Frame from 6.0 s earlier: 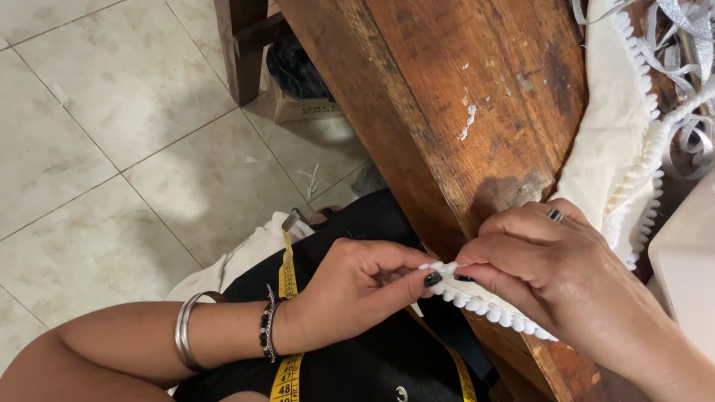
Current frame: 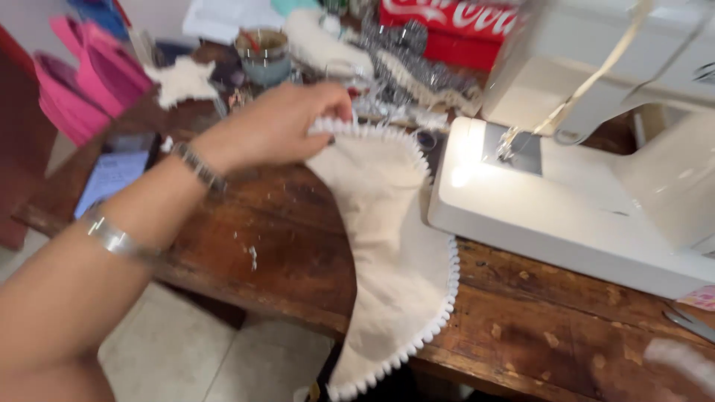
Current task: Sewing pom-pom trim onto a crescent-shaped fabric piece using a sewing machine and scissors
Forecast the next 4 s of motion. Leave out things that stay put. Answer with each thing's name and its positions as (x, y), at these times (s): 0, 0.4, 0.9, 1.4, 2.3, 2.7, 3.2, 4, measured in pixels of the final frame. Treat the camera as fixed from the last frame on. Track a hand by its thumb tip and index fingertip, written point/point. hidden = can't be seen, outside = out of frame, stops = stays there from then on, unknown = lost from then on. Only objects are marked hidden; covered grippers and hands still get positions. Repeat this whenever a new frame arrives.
cream crescent fabric piece with pom-pom edge: (397, 251) (420, 335) (413, 359) (424, 340) (470, 393) (487, 385) (487, 399) outside
long white pom-pom trim strip: (681, 360) (627, 292) outside outside outside outside outside outside
thin cream sewing thread: hidden hidden hidden hidden (665, 385) (710, 363) (658, 395) hidden
left hand: (327, 145)/(343, 123) (409, 204)/(441, 188) (444, 255)/(482, 236) (560, 220)/(564, 241) (541, 386)/(556, 342) (556, 299)/(575, 314) (572, 341)/(573, 342) (574, 347)/(574, 346)
right hand: (681, 391)/(672, 382) (502, 257)/(519, 180) (631, 272)/(624, 261) (551, 342)/(537, 329) outside outside outside (635, 383)/(628, 375)

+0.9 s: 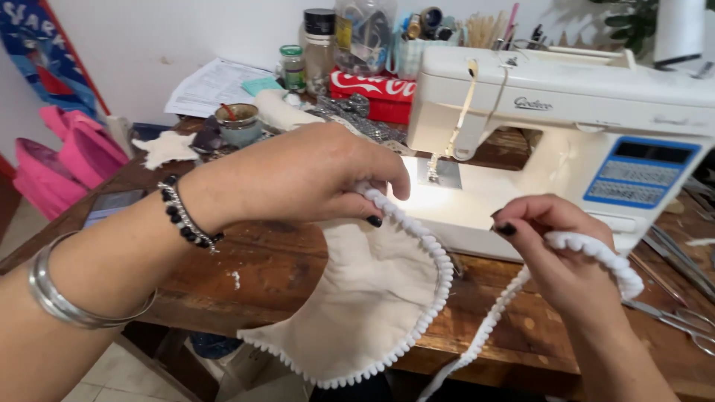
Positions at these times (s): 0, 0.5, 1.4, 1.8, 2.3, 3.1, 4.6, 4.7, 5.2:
cream crescent fabric piece with pom-pom edge: (369, 301) (388, 302) (444, 351) (457, 337) (460, 344) (458, 343) (453, 337) (457, 338) (439, 329)
long white pom-pom trim strip: (581, 248) (549, 329) (683, 335) (699, 359) outside (633, 356) outside outside outside
silver scissors: (676, 319) (676, 319) (676, 319) (676, 319) (676, 319) (676, 319) (676, 319) (676, 319) (648, 320)
thin cream sewing thread: hidden hidden (584, 338) (607, 312) (590, 358) hidden (558, 317) (564, 313) (539, 318)
left hand: (377, 216)/(398, 201) (467, 207)/(469, 219) (487, 350)/(492, 311) (488, 280)/(502, 286) (499, 303)/(503, 307) (500, 306)/(503, 308) (512, 304)/(512, 304) (512, 304)/(493, 305) (501, 298)/(508, 304)
right hand: (503, 223)/(499, 217) (478, 298)/(469, 293) (623, 317)/(619, 319) outside outside (552, 330)/(547, 326) outside outside (711, 350)/(691, 312)

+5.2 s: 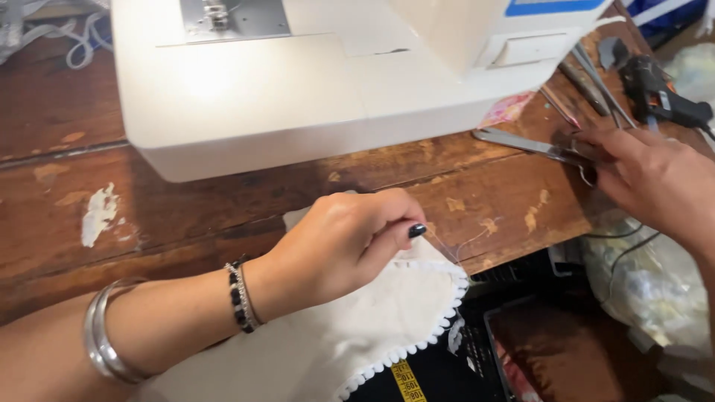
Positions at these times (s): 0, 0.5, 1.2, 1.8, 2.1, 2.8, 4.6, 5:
cream crescent fabric piece with pom-pom edge: (324, 335) (301, 349) stops
silver scissors: (547, 150) (581, 178) (542, 285) (524, 273) (542, 275) (548, 249) (605, 166) (586, 163)
thin cream sewing thread: (458, 246) (451, 238) (451, 232) (451, 234) (445, 212) hidden hidden hidden
left hand: (403, 228)/(413, 231) (404, 208)/(409, 222) (430, 218)/(436, 224) (426, 213)/(432, 223) (419, 191)/(420, 210) (334, 29)/(398, 18) unknown
right hand: (601, 168)/(590, 130) (618, 217)/(620, 183) (573, 341)/(580, 293) (548, 323)/(558, 279) (569, 338)/(577, 283) (560, 317)/(568, 250) (624, 229)/(640, 200) (606, 209)/(602, 178)

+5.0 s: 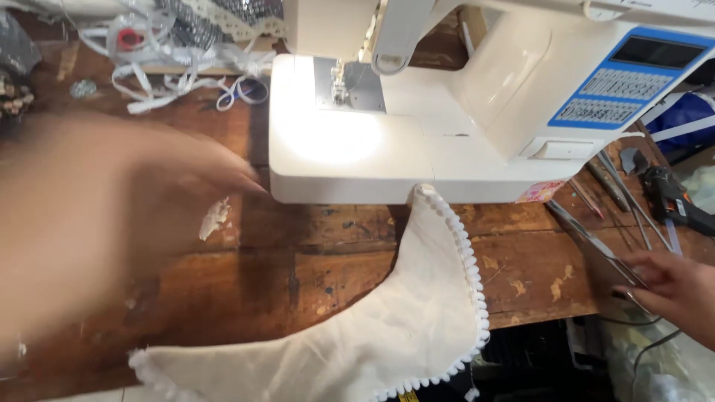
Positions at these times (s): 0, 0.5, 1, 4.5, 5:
cream crescent fabric piece with pom-pom edge: (397, 329) (411, 339) (427, 323) (422, 303) (422, 303)
left hand: (205, 183)/(249, 187) (411, 209)/(407, 208) (435, 180)/(427, 188) unknown
right hand: (623, 294)/(619, 265) (436, 227)/(433, 198) (454, 203)/(440, 200) unknown

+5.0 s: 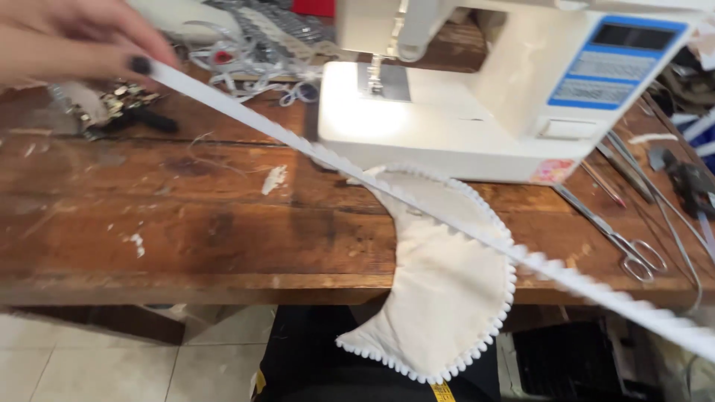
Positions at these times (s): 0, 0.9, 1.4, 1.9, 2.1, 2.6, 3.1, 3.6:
long white pom-pom trim strip: (413, 207) (381, 211) (402, 210) (400, 216) (402, 224) (391, 249) (411, 278) (432, 278)
left hand: (124, 63)/(158, 71) (349, 207)/(360, 178) (325, 168)/(307, 187) (307, 148)/(316, 147) (316, 136)/(310, 135) (340, 138)/(339, 146) (428, 255)/(432, 252) (415, 319)/(419, 305)

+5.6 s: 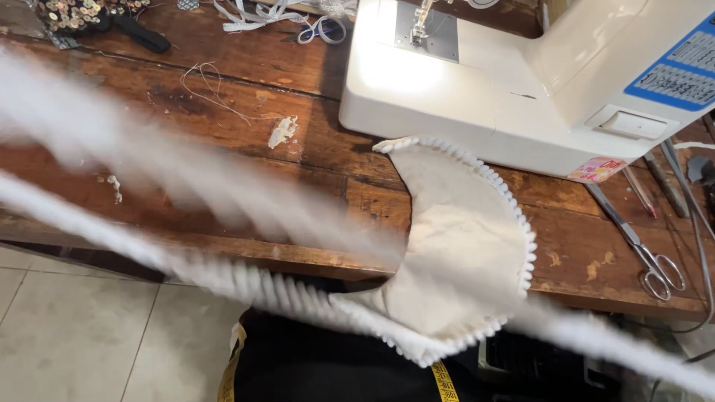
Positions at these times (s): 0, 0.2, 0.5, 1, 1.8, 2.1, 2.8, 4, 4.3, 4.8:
cream crescent fabric piece with pom-pom edge: (464, 251) (464, 251) (464, 251) (464, 251) (464, 251) (464, 251) (464, 251) (441, 243) (448, 241) (461, 232)
long white pom-pom trim strip: hidden (301, 117) (442, 279) (360, 222) (396, 262) (399, 262) (393, 208) (458, 261) (467, 258) (411, 228)

